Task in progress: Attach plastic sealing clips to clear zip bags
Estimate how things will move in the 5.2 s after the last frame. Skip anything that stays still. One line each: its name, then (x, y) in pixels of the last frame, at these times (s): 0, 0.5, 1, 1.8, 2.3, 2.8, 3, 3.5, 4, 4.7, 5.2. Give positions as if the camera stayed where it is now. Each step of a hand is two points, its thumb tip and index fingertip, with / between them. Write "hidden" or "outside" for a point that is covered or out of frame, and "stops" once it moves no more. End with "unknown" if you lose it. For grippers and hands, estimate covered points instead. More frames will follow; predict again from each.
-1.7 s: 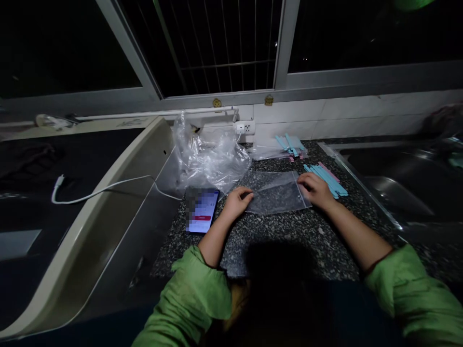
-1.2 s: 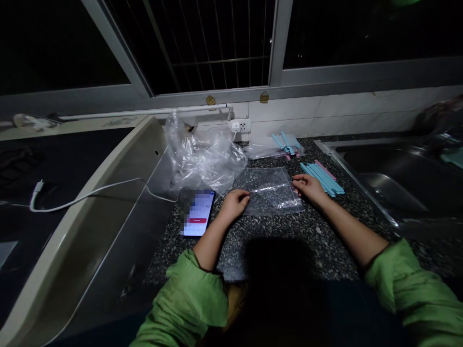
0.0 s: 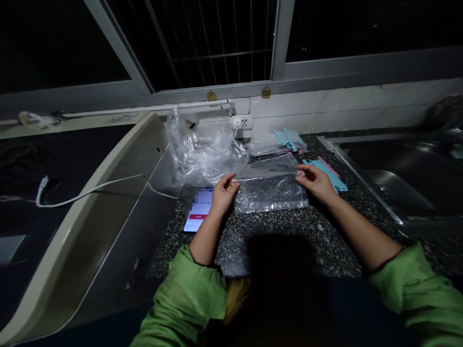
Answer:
clear zip bag: (270, 182) (270, 173) (281, 182) (263, 222) (258, 222) (264, 224) (261, 220) (258, 210) (259, 212) (273, 211) (264, 215)
left hand: (238, 183)/(237, 175) (238, 184)/(240, 184) (267, 210)/(266, 209) (259, 190)/(260, 193) (256, 187)/(255, 190) (260, 191)/(260, 193) (256, 187)/(255, 188) (245, 181)/(246, 182) (248, 182)/(249, 185) (270, 205)/(265, 209) (262, 193)/(261, 192)
right hand: (295, 178)/(294, 170) (302, 175)/(298, 174) (311, 171)/(305, 171) (290, 194)/(284, 195) (284, 186)/(282, 185) (275, 195)/(274, 195) (273, 198)/(275, 200) (269, 205)/(275, 209) (269, 210)/(273, 211) (286, 184)/(287, 186) (296, 177)/(298, 179)

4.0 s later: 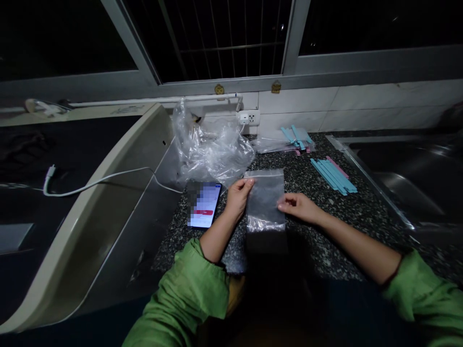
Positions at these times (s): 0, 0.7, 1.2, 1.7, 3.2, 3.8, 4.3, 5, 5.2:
clear zip bag: (265, 210) (280, 210) (270, 214) (265, 218) (262, 223) stops
light blue sealing clip: hidden hidden hidden (321, 173) (291, 176) (275, 186) (273, 191) stops
left hand: (256, 180)/(256, 182) (277, 204)/(271, 207) (270, 191)/(268, 190) (267, 191)/(265, 192) (260, 190)/(260, 193) (262, 188)/(262, 193) (264, 192)/(264, 199) (253, 178)/(263, 190) (255, 178)/(261, 193)
right hand: (277, 208)/(279, 210) (294, 183)/(295, 185) (304, 176)/(305, 178) (321, 175)/(328, 174) (298, 183)/(301, 183) (286, 193)/(286, 192) (282, 198)/(281, 196) stops

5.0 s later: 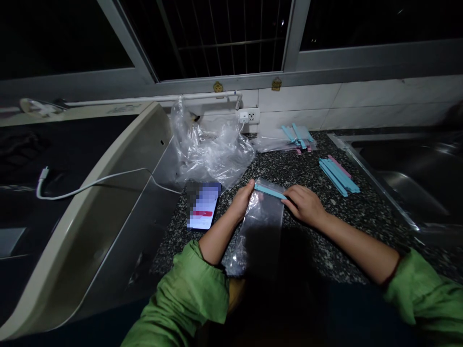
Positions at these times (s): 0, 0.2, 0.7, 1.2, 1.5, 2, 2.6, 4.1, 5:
clear zip bag: (263, 227) (263, 228) (267, 229) (268, 230) (269, 229) (250, 223) (250, 222) (252, 220) (254, 220)
light blue sealing clip: (272, 192) (273, 192) (274, 191) (275, 192) (275, 191) (259, 187) (256, 184) (285, 181) (284, 179)
left hand: (253, 179)/(263, 191) (255, 179)/(261, 193) (256, 179)/(261, 193) (258, 179)/(260, 193) (257, 180)/(261, 193) (240, 179)/(243, 194) (235, 180)/(238, 193) (234, 179)/(241, 186) (235, 179)/(243, 189)
right hand: (282, 200)/(281, 197) (283, 199)/(281, 196) (287, 196)/(282, 192) (288, 196)/(282, 192) (288, 196)/(282, 192) (269, 189)/(266, 186) (269, 187)/(263, 183) (296, 178)/(294, 174) (301, 174)/(301, 171)

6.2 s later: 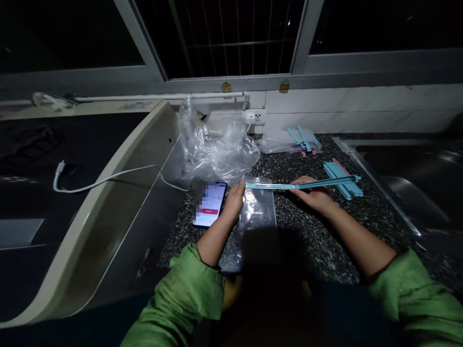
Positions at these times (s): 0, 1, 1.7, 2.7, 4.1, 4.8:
light blue sealing clip: (291, 187) (286, 189) (281, 191) (281, 191) (266, 193) (267, 196)
left hand: (246, 180)/(251, 185) (260, 190)/(258, 196) (257, 189)/(255, 197) (257, 189)/(256, 197) (264, 195)/(259, 205) (264, 197)/(259, 206)
right hand: (289, 188)/(290, 187) (284, 190)/(286, 189) (281, 193)/(282, 192) (294, 187)/(295, 186) (281, 199)/(277, 195) (278, 201)/(272, 197)

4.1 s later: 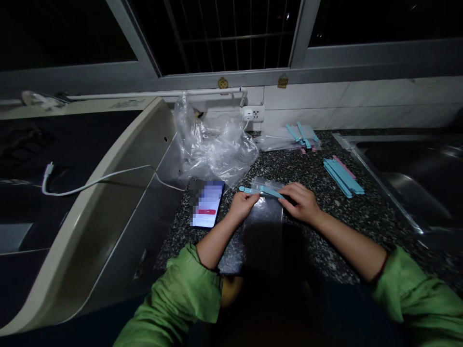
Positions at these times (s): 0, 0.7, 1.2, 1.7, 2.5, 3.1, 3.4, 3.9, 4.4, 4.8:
clear zip bag: (263, 223) (264, 225) (266, 225) (267, 224) (261, 233) (262, 233) (263, 232) (265, 218) (268, 213) (263, 208)
light blue sealing clip: (265, 192) (265, 194) (265, 194) (266, 193) (263, 199) (264, 200) (264, 200) (269, 190) (271, 185) (263, 182)
left hand: (262, 194)/(258, 205) (262, 197)/(258, 206) (264, 199)/(260, 206) (268, 195)/(261, 199) (267, 195)/(260, 199) (266, 196)/(258, 201) (266, 194)/(257, 201) (269, 199)/(263, 203) (266, 199)/(263, 205) (258, 189)/(259, 195)
right hand: (279, 198)/(276, 194) (276, 200)/(270, 196) (275, 201)/(268, 196) (276, 199)/(270, 193) (276, 210)/(277, 205) (276, 210)/(278, 208) (276, 208)/(278, 207) (278, 200)/(281, 199) (282, 195)/(286, 195) (285, 188)/(280, 185)

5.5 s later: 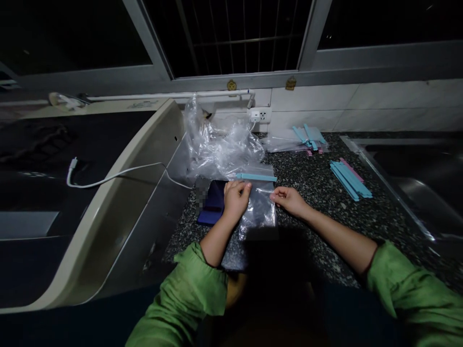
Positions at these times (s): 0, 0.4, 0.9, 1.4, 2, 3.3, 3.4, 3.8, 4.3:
clear zip bag: (258, 203) (260, 201) (267, 205) (286, 173) (295, 133) (294, 138) stops
light blue sealing clip: (256, 177) (259, 177) (269, 178) (297, 150) (315, 126) (312, 134) stops
clear zip bag: hidden hidden hidden hidden hidden hidden hidden (246, 173) (263, 177)
left hand: (250, 184)/(251, 190) (253, 183)/(254, 192) (261, 186)/(264, 189) (275, 175)/(275, 175) (280, 147)/(266, 137) (263, 175)/(261, 165) (260, 183)/(258, 171) (250, 191)/(248, 181) (254, 189)/(253, 180)
right hand: (268, 196)/(273, 199) (277, 188)/(278, 184) (285, 184)/(283, 181) (306, 163)/(307, 162) (312, 145)/(316, 147) (259, 170)/(259, 168) (253, 173)/(252, 171) (254, 171)/(253, 174) (272, 179)/(270, 180)

